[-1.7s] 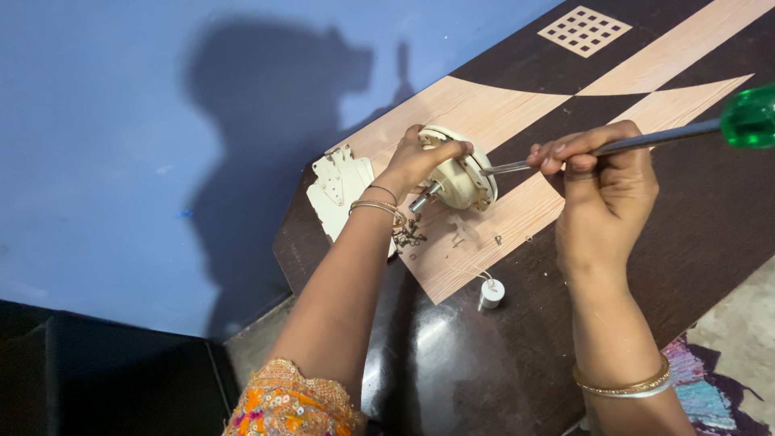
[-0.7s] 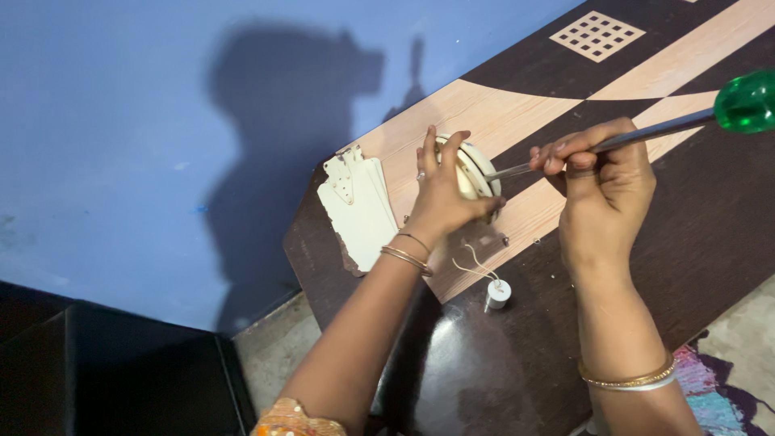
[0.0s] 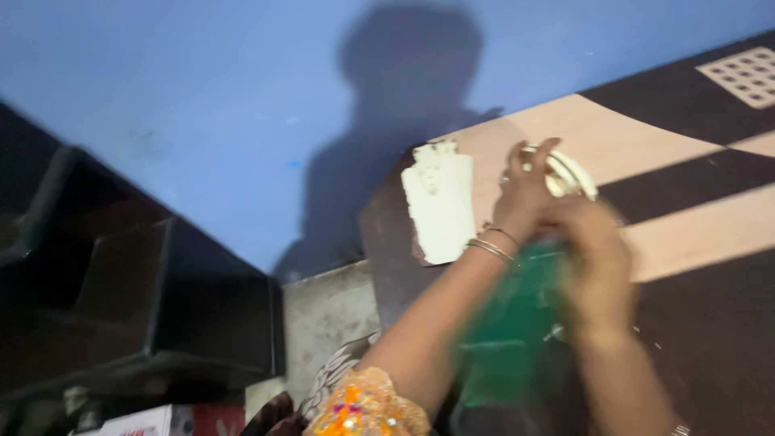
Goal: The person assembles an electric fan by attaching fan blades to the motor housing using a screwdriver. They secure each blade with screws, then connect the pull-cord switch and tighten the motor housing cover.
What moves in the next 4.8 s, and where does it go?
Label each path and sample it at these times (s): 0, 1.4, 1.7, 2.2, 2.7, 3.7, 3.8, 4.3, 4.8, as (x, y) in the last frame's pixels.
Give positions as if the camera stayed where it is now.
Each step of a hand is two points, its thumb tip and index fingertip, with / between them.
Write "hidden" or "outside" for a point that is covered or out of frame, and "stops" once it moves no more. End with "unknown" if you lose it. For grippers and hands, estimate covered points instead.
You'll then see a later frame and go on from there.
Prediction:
cream round fan motor housing: (562, 177) (544, 175) (544, 164) (545, 183) (542, 184) (541, 163) (542, 162) (538, 166) (547, 157)
long green-handled screwdriver: (539, 260) (603, 232) (534, 235) (697, 176) (712, 184) (528, 253) (534, 254) (725, 193) (735, 190)
left hand: (589, 204)/(556, 136) (580, 183)/(519, 125) (587, 183)/(522, 123) (571, 177)/(522, 118) (561, 157)/(504, 128) (570, 193)/(549, 123) (574, 197)/(555, 123) (562, 176)/(540, 105) (572, 188)/(548, 104)
right hand: (560, 232)/(550, 222) (571, 196)/(561, 216) (540, 214)/(527, 216) (716, 180)/(689, 202) (676, 169)/(670, 188) (533, 228)/(525, 222) (539, 224)/(523, 217) (672, 174)/(666, 190) (690, 164)/(685, 177)

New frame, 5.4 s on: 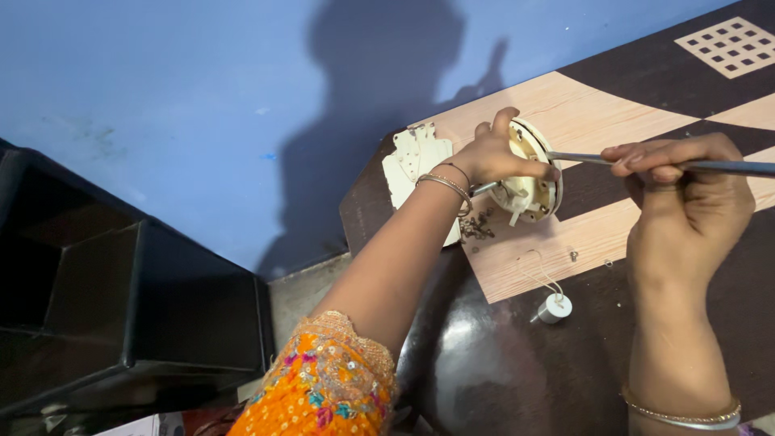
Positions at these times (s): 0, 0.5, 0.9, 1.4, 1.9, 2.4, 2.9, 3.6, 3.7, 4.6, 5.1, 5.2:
cream round fan motor housing: (528, 173) (532, 172) (538, 163) (535, 165) (508, 167) (510, 168) (514, 169) (503, 168) (502, 172) (500, 164) (505, 161) (509, 160)
long green-handled screwdriver: (696, 165) (684, 173) (555, 231) (603, 220) (694, 173) (682, 179) (689, 174) (669, 176) (677, 178) (618, 226) (586, 236) (534, 239)
left hand: (552, 183)/(513, 111) (563, 201)/(513, 116) (567, 177)/(533, 115) (550, 194)/(531, 114) (537, 180)/(486, 113) (536, 181)/(480, 114) (530, 216)/(512, 117) (524, 199)/(485, 116) (524, 197)/(483, 117) (529, 181)/(460, 117) (541, 184)/(472, 113) (542, 178)/(476, 108)
right hand: (651, 147)/(645, 169) (626, 153)/(619, 170) (549, 184)/(537, 188) (565, 185)/(559, 191) (648, 155)/(643, 171) (622, 159)/(617, 176) (631, 166)/(624, 180) (608, 167)/(602, 185) (615, 166)/(606, 186) (564, 186)/(555, 199) (548, 193)/(536, 202) (527, 194)/(513, 208)

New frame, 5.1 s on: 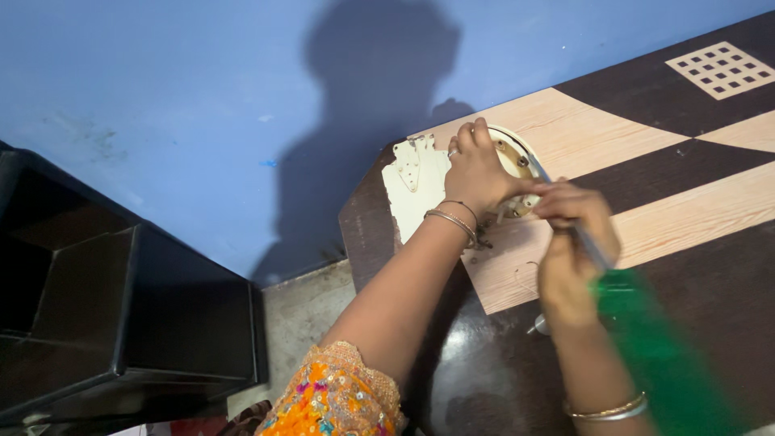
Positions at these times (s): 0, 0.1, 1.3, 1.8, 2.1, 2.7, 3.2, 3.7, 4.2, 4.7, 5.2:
cream round fan motor housing: (509, 170) (512, 168) (513, 186) (519, 202) (534, 206) (533, 205) (526, 200) (514, 181) (515, 184) (516, 191) (512, 199)
long green-handled screwdriver: (591, 248) (539, 250) (696, 181) (696, 187) (707, 176) (689, 192) (695, 177) (529, 229) (564, 215) (709, 182) (706, 176)
left hand: (544, 194)/(476, 121) (545, 188)/(480, 116) (547, 200)/(473, 136) (543, 186)/(481, 164) (561, 198)/(509, 142) (571, 237)/(500, 156) (568, 218)/(489, 150) (545, 197)/(484, 145) (553, 200)/(483, 141) (548, 211)/(486, 147) (534, 187)/(474, 149)
right hand: (554, 204)/(541, 213) (532, 205)/(518, 218) (661, 166)/(652, 188) (649, 168)/(638, 185) (669, 161)/(661, 184) (624, 173)/(615, 190) (634, 164)/(629, 183) (515, 217)/(515, 208) (545, 195)/(533, 198) (667, 170)/(653, 185) (658, 169)/(650, 183)

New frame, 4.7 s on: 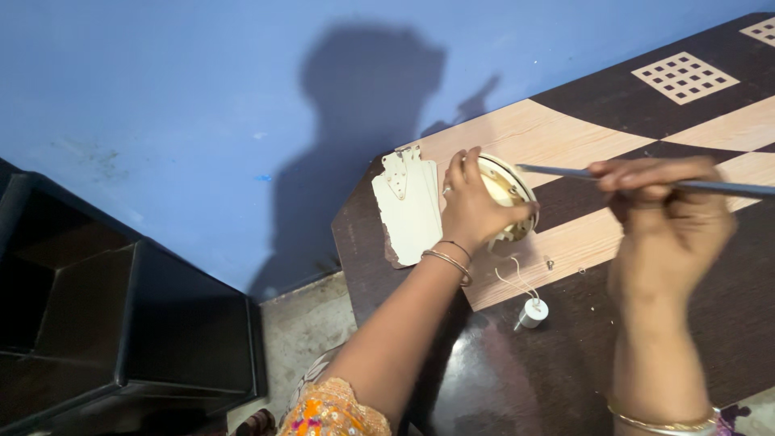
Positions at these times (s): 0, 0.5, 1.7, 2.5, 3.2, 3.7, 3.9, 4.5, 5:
cream round fan motor housing: (503, 194) (500, 201) (502, 191) (517, 183) (507, 184) (500, 186) (498, 185) (496, 191) (499, 185)
long green-handled screwdriver: (684, 184) (681, 178) (626, 177) (613, 189) (572, 233) (652, 203) (673, 195) (679, 189) (661, 194)
left hand: (535, 213)/(472, 150) (520, 189)/(461, 152) (520, 166)/(477, 125) (560, 202)/(507, 133) (527, 197)/(504, 137) (525, 211)/(493, 138) (519, 217)/(493, 140) (520, 177)/(473, 139) (508, 206)/(498, 139)
right hand: (644, 173)/(632, 187) (636, 172)/(629, 185) (624, 176)/(610, 200) (563, 172)/(566, 189) (534, 199)/(516, 205) (613, 185)/(600, 200) (645, 177)/(638, 196) (641, 171)/(635, 194) (596, 179)/(589, 198)

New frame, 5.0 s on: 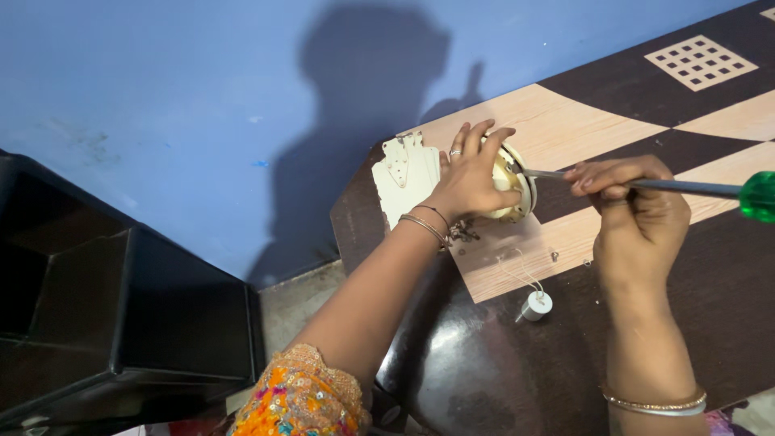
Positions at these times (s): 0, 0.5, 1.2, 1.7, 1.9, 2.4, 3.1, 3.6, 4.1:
cream round fan motor housing: (506, 180) (500, 178) (501, 169) (500, 169) (503, 180) (488, 188) stops
long green-handled screwdriver: (672, 187) (599, 222) (681, 198) (712, 175) (722, 179) (698, 185) (544, 277) (734, 161) (592, 228)
left hand: (515, 201)/(506, 134) (526, 193)/(493, 132) (530, 178)/(479, 116) (528, 161)/(474, 115) (529, 158)/(475, 132) (505, 166)/(469, 130) (505, 206)/(478, 131) (514, 198)/(475, 129) (511, 199)/(471, 130)
right hand: (606, 172)/(598, 191) (544, 191)/(534, 202) (622, 175)/(614, 193) (645, 158)/(638, 179) (639, 164)/(633, 179) (606, 176)/(597, 189) (519, 233)/(494, 235) (680, 209)/(663, 190) (592, 247)/(595, 239)

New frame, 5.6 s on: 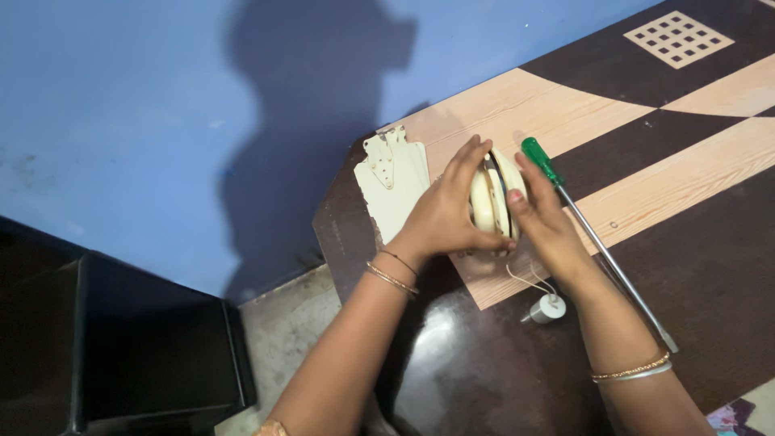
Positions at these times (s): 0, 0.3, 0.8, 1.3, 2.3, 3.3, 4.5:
cream round fan motor housing: (496, 199) (500, 202) (495, 196) (486, 204) (519, 205) (515, 208) (508, 203)
left hand: (510, 248)/(487, 139) (512, 248)/(490, 143) (512, 236)/(465, 127) (456, 213)/(437, 184) (474, 206)/(465, 202) (467, 210)/(467, 175) (449, 191)/(444, 178)
right hand: (514, 193)/(520, 157) (515, 203)/(518, 164) (524, 196)/(520, 162) (519, 204)/(515, 171) (556, 219)/(555, 214) (516, 228)/(511, 192) (546, 202)/(541, 187)

